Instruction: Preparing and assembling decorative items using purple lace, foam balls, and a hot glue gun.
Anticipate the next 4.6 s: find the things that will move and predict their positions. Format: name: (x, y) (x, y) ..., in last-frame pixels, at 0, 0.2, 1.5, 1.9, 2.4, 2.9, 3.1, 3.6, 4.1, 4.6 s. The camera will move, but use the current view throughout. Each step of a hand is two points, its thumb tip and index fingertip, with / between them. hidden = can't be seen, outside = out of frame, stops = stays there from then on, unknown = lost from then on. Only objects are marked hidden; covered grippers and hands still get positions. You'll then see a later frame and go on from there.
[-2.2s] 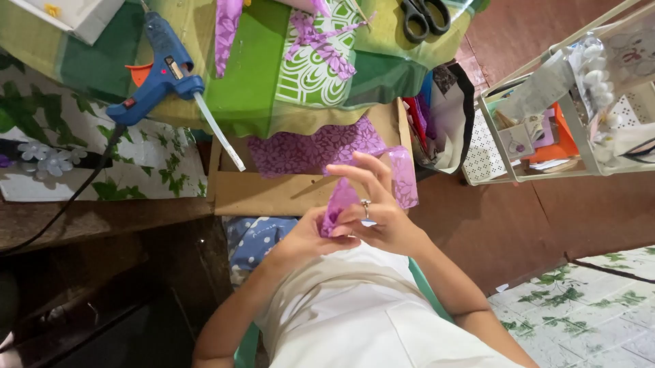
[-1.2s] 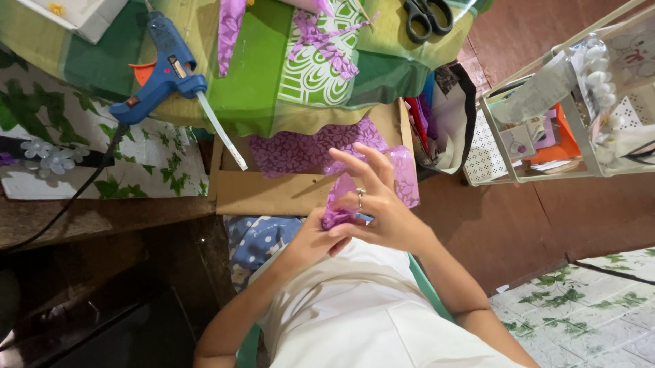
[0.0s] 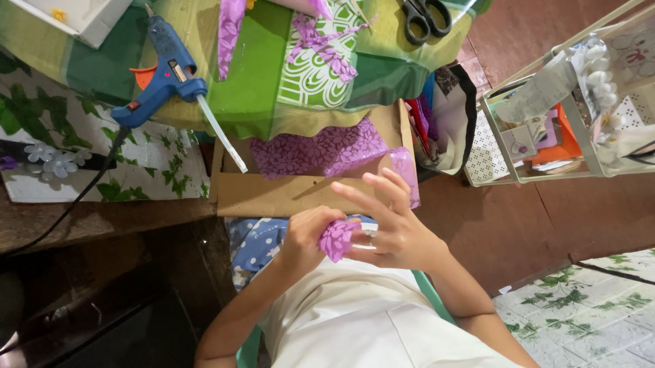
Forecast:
purple lace cone: (338, 238) (333, 220) (329, 191) (240, 190) (236, 221) (236, 197) (240, 197) (249, 195) (285, 179) (331, 182)
left hand: (347, 229)/(348, 223) (345, 217)/(343, 218) (351, 210)/(356, 225) (242, 180)/(268, 187) (239, 220)/(275, 212) (236, 193)/(268, 203) (245, 192)/(275, 204) (260, 189)/(291, 196) (319, 175)/(321, 207) (360, 207)/(343, 222)
right hand: (335, 252)/(341, 238) (330, 239)/(338, 225) (313, 201)/(329, 201) (334, 234)/(337, 191) (326, 223)/(325, 212) (326, 235)/(322, 227) (338, 218)/(324, 219) (327, 224)/(329, 222) (329, 229)/(328, 226) (325, 211)/(315, 180)

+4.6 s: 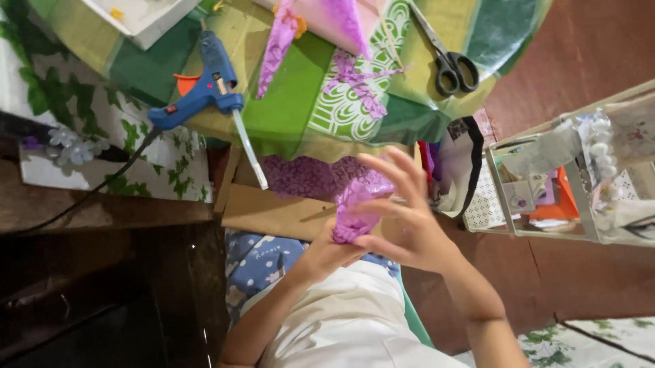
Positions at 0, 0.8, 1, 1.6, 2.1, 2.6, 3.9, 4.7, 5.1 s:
purple lace cone: (356, 213) (344, 203) (341, 209) (306, 204) (322, 201) (324, 194) (320, 202) (338, 217) (264, 195)
left hand: (377, 241)/(359, 253) (363, 246)/(356, 225) (323, 219)/(358, 240) (284, 201)/(327, 210) (310, 203)/(331, 207) (348, 216)/(345, 206) (344, 225)/(339, 228) (362, 235)/(332, 245) (296, 208)/(286, 213)
right hand: (353, 243)/(347, 211) (336, 221)/(344, 213) (330, 234)/(335, 222) (318, 221)/(309, 195) (315, 200)/(323, 194) (312, 203)/(318, 197) (303, 241)/(317, 222) (320, 196)/(329, 187) (376, 166)/(384, 171)

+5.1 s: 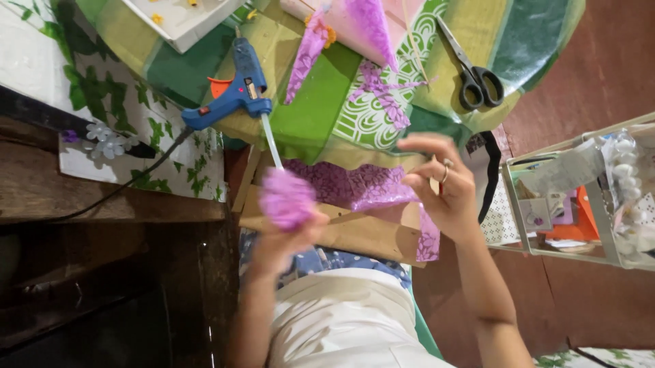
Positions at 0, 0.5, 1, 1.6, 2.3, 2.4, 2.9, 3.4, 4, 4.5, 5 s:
purple lace cone: (287, 199) (217, 135) (250, 192) (93, 197) (165, 149) (162, 149) (167, 151) (162, 152) (151, 151) (127, 148) (115, 146)
blue hot glue gun: (242, 90) (241, 95) (260, 137) (266, 155) (249, 238) (244, 236) (235, 225) (245, 222) (252, 222) stops
left hand: (317, 213)/(306, 218) (216, 144)/(208, 134) (238, 178)/(233, 182) (131, 194)/(146, 212) (112, 150)/(213, 159) (109, 157)/(214, 152) (126, 167)/(212, 148) (123, 166)/(207, 150) (103, 163)/(195, 151) (77, 164)/(186, 159) (59, 164)/(176, 158)
right hand: (399, 177)/(406, 183) (301, 228)/(293, 224) (235, 141)/(227, 147) (260, 167)/(241, 144) (230, 256)/(230, 245) (227, 253)/(226, 239) (221, 242)/(216, 230) (233, 236)/(231, 237) (238, 235)/(237, 238) (241, 235)/(242, 241) (247, 235)/(239, 235)

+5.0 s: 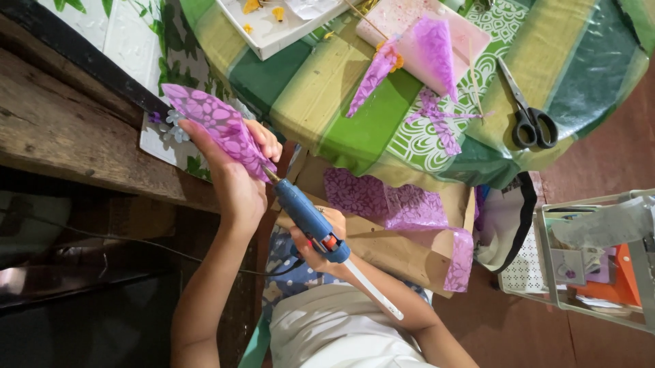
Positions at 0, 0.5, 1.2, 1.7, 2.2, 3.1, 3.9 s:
purple lace cone: (223, 129) (214, 126) (180, 117) hidden hidden (200, 153) (248, 133)
blue hot glue gun: (308, 218) (307, 219) (328, 212) (332, 152) (299, 111) (312, 104) (309, 100)
left hand: (181, 136)/(265, 147) (172, 131)/(257, 143) (143, 118)/(202, 118) unknown
right hand: (299, 229)/(291, 227) (301, 233)/(291, 226) (305, 219)/(298, 220) (326, 148)/(298, 143) (288, 130)/(278, 136) (284, 130)/(300, 113) (287, 154)/(305, 120)

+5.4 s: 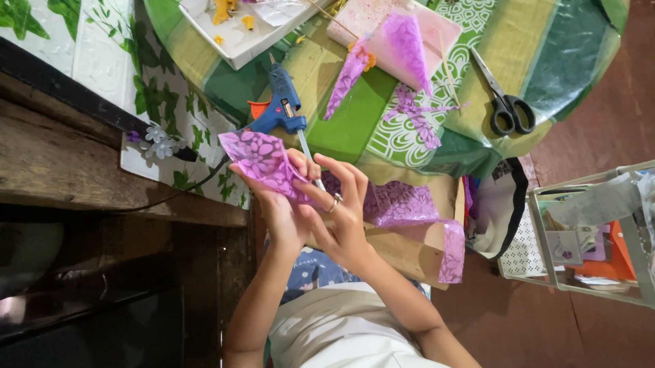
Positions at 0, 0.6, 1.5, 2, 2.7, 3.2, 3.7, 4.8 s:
purple lace cone: (270, 167) (278, 167) (301, 181) (325, 194) (326, 190) (325, 196) (315, 189) (319, 193)
left hand: (235, 166)/(305, 167) (287, 168)/(316, 170) (283, 178)/(293, 163) (312, 201)/(310, 198) (313, 191)/(311, 193) (310, 199)/(307, 201) (308, 195)/(303, 198) (325, 188)/(314, 194)
right hand: (303, 205)/(296, 182) (298, 201)/(300, 182) (317, 199)/(327, 184) (344, 203)/(347, 186) (353, 189)/(344, 179) (343, 193)/(339, 187) (337, 203)/(331, 197) (336, 208)/(332, 203)

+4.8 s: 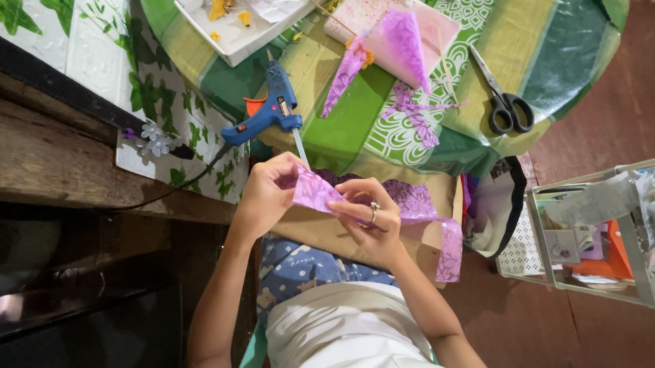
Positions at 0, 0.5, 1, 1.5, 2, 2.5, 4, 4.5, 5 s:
purple lace cone: (317, 193) (315, 188) (316, 172) (349, 186) (359, 184) (355, 195) (353, 185) (350, 198) (336, 185)
left hand: (323, 188)/(312, 193) (314, 174)/(306, 189) (348, 186)/(358, 185) (360, 213)/(363, 194) (346, 208)/(357, 210) (362, 240)/(366, 211) (358, 216)/(358, 219) (359, 217)/(371, 215) (337, 200)/(348, 189)
right hand: (335, 208)/(330, 203) (336, 211)/(327, 206) (340, 225)/(340, 210) (328, 207)/(335, 197) (348, 204)/(367, 194) (340, 232)/(356, 214) (355, 183)/(358, 181) (352, 204)/(351, 192) (342, 210)/(348, 195)

